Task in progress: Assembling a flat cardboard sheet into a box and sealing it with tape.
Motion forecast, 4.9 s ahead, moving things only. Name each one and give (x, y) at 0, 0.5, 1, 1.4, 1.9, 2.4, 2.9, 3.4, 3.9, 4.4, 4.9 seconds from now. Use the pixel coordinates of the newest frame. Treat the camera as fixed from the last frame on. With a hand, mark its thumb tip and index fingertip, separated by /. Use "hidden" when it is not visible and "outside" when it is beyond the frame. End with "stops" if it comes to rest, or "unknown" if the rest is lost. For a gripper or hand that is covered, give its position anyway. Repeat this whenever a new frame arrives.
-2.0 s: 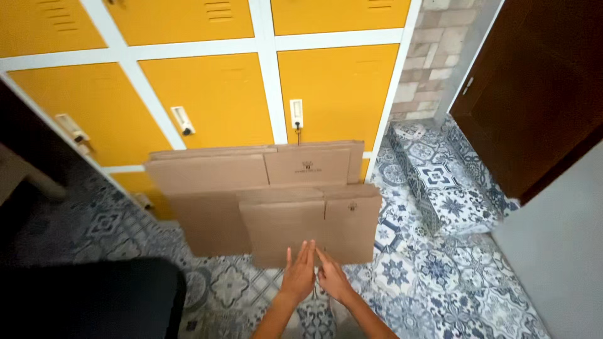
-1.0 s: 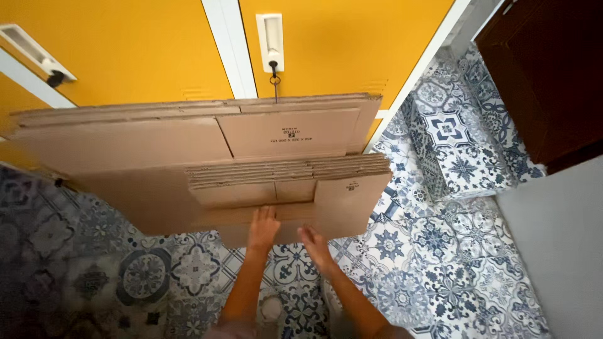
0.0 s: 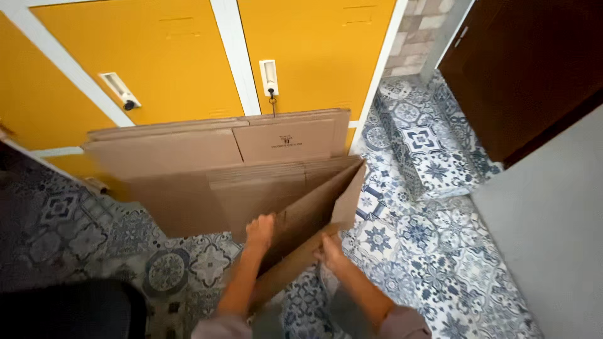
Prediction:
brown cardboard box: (300, 234) (227, 291) outside hidden hidden hidden hidden hidden outside hidden hidden
left hand: (269, 233)/(272, 223) (187, 230)/(190, 230) outside unknown
right hand: (320, 233)/(330, 235) (282, 199)/(289, 185) (248, 155)/(260, 129) (182, 32)/outside unknown

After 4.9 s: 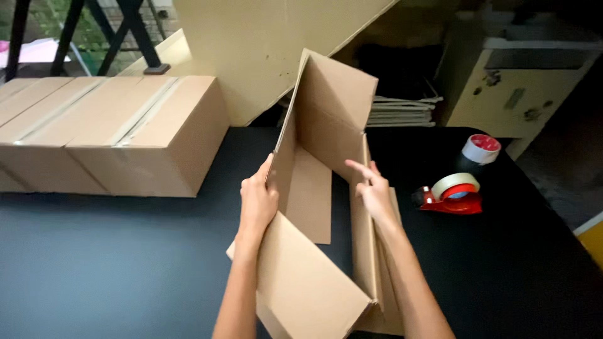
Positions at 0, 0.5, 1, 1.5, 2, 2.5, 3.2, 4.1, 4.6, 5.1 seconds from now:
brown cardboard box: (316, 202) (312, 186) (312, 179) (316, 178) (309, 178) (316, 181) (317, 191) (321, 188) (323, 179) (320, 184)
left hand: (269, 182)/(272, 159) (271, 176)/(275, 155) (271, 168)/(270, 186) (255, 191)/(255, 172) (227, 227)/(198, 245) (237, 200)/(236, 217) (232, 235)/(245, 213) (325, 266)/(317, 219) (326, 247)/(342, 207) (327, 256)/(339, 214)
right hand: (358, 194)/(345, 158) (357, 193)/(343, 169) (361, 211)/(335, 198) (373, 198)/(357, 187) (372, 178)/(364, 178) (400, 242)/(386, 260) (380, 253)/(376, 220) (392, 229)/(377, 205) (377, 162)/(365, 142) (360, 101)/(346, 59)

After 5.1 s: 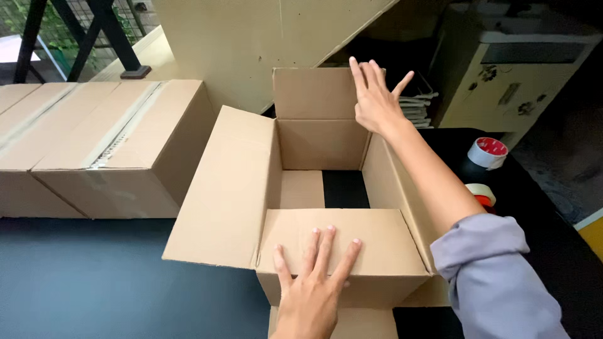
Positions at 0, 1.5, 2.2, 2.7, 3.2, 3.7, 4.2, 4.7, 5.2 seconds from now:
brown cardboard box: (330, 202) (342, 211) (346, 213) (339, 210) (335, 206) (305, 216) (291, 225) (308, 233) (315, 223)
left hand: (342, 285)/(357, 242) (312, 226)/(319, 226) (316, 231)/(310, 240) (325, 236)/(321, 226) (440, 279)/(399, 244) (375, 298)/(349, 273) (313, 318)/(297, 283) (228, 286)/(236, 281) (244, 243)/(233, 231)
right hand: (368, 106)/(353, 60) (384, 146)/(378, 130) (415, 110)/(408, 89) (325, 177)/(320, 152) (323, 178)/(318, 152) (319, 167)/(310, 151) (322, 166)/(318, 148) (360, 204)/(362, 177) (380, 208)/(372, 180)

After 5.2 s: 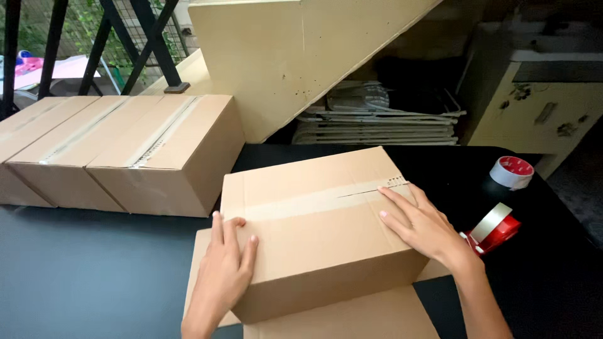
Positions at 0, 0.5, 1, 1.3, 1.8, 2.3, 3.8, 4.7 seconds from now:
brown cardboard box: (320, 226) (333, 218) (339, 222) (341, 221) (357, 230) (359, 228) (384, 234) (384, 234)
red tape dispenser with clear tape: (493, 230) (493, 230) (493, 230) (493, 230) (493, 230) (493, 230) (368, 200) (325, 181)
left hand: (252, 237)/(245, 227) (255, 209)/(259, 209) (258, 214)/(262, 207) (255, 215)/(262, 197) (285, 226)/(276, 199) (280, 215)/(281, 198) (302, 210)/(308, 206) (280, 200)/(285, 214)
right hand: (383, 215)/(378, 189) (403, 222)/(399, 197) (413, 226)/(409, 207) (413, 227)/(408, 207) (431, 226)/(430, 211) (486, 227)/(551, 205) (407, 202)/(435, 139) (332, 177)/(343, 129)

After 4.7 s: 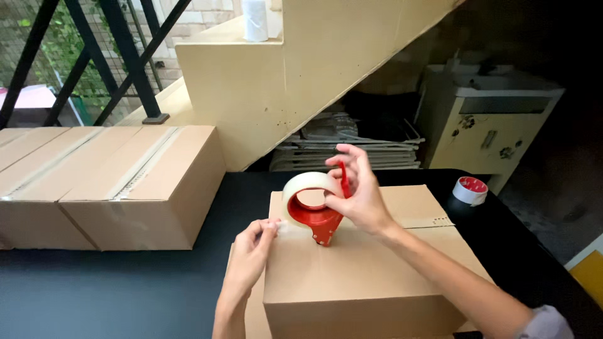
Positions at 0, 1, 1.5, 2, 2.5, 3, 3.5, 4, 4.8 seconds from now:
red tape dispenser with clear tape: (317, 205) (306, 216) (308, 216) (308, 217) (307, 218) (304, 215) (312, 214) (315, 213) (309, 208)
left hand: (273, 226)/(278, 240) (255, 229)/(251, 248) (260, 231)/(258, 249) (261, 235)/(255, 250) (266, 237)/(264, 251) (256, 222)/(258, 214) (310, 258)/(262, 217) (320, 259)/(259, 215) (314, 258)/(255, 215)
right hand: (323, 202)/(331, 158) (317, 216)/(314, 200) (317, 217)/(307, 189) (322, 215)/(304, 173) (319, 217)/(303, 171) (316, 220)/(307, 189) (322, 222)/(321, 178) (432, 225)/(425, 204) (310, 224)/(326, 166)

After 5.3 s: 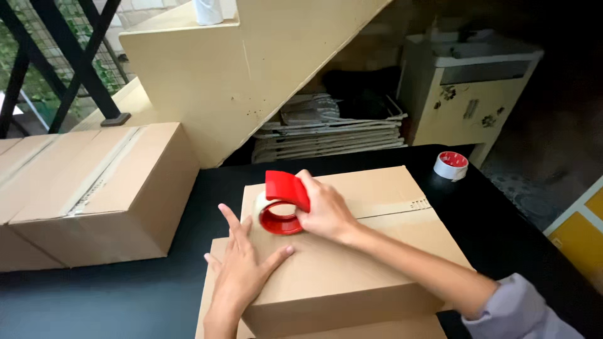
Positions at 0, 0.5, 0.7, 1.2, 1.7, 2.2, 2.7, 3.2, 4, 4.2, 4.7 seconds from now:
red tape dispenser with clear tape: (283, 204) (398, 190) (447, 185) (463, 197) (464, 211) (464, 212) (462, 215) (460, 216) (450, 224) (454, 222) (468, 220)
left hand: (293, 246)/(219, 205) (293, 248)/(223, 205) (291, 247)/(225, 204) (290, 246)/(228, 204) (288, 248)/(228, 203) (287, 250)/(245, 210) (342, 242)/(302, 217) (464, 245)/(419, 210) (458, 247)/(429, 208) stops
right hand: (303, 209)/(298, 189) (413, 192)/(398, 176) (455, 185)/(444, 164) (472, 197)/(454, 170) (470, 215)/(459, 190) (461, 216)/(456, 190) (453, 213)/(453, 192) (452, 213)/(451, 193) (452, 220)/(447, 228) (456, 216)/(453, 221) (473, 214)/(471, 215)

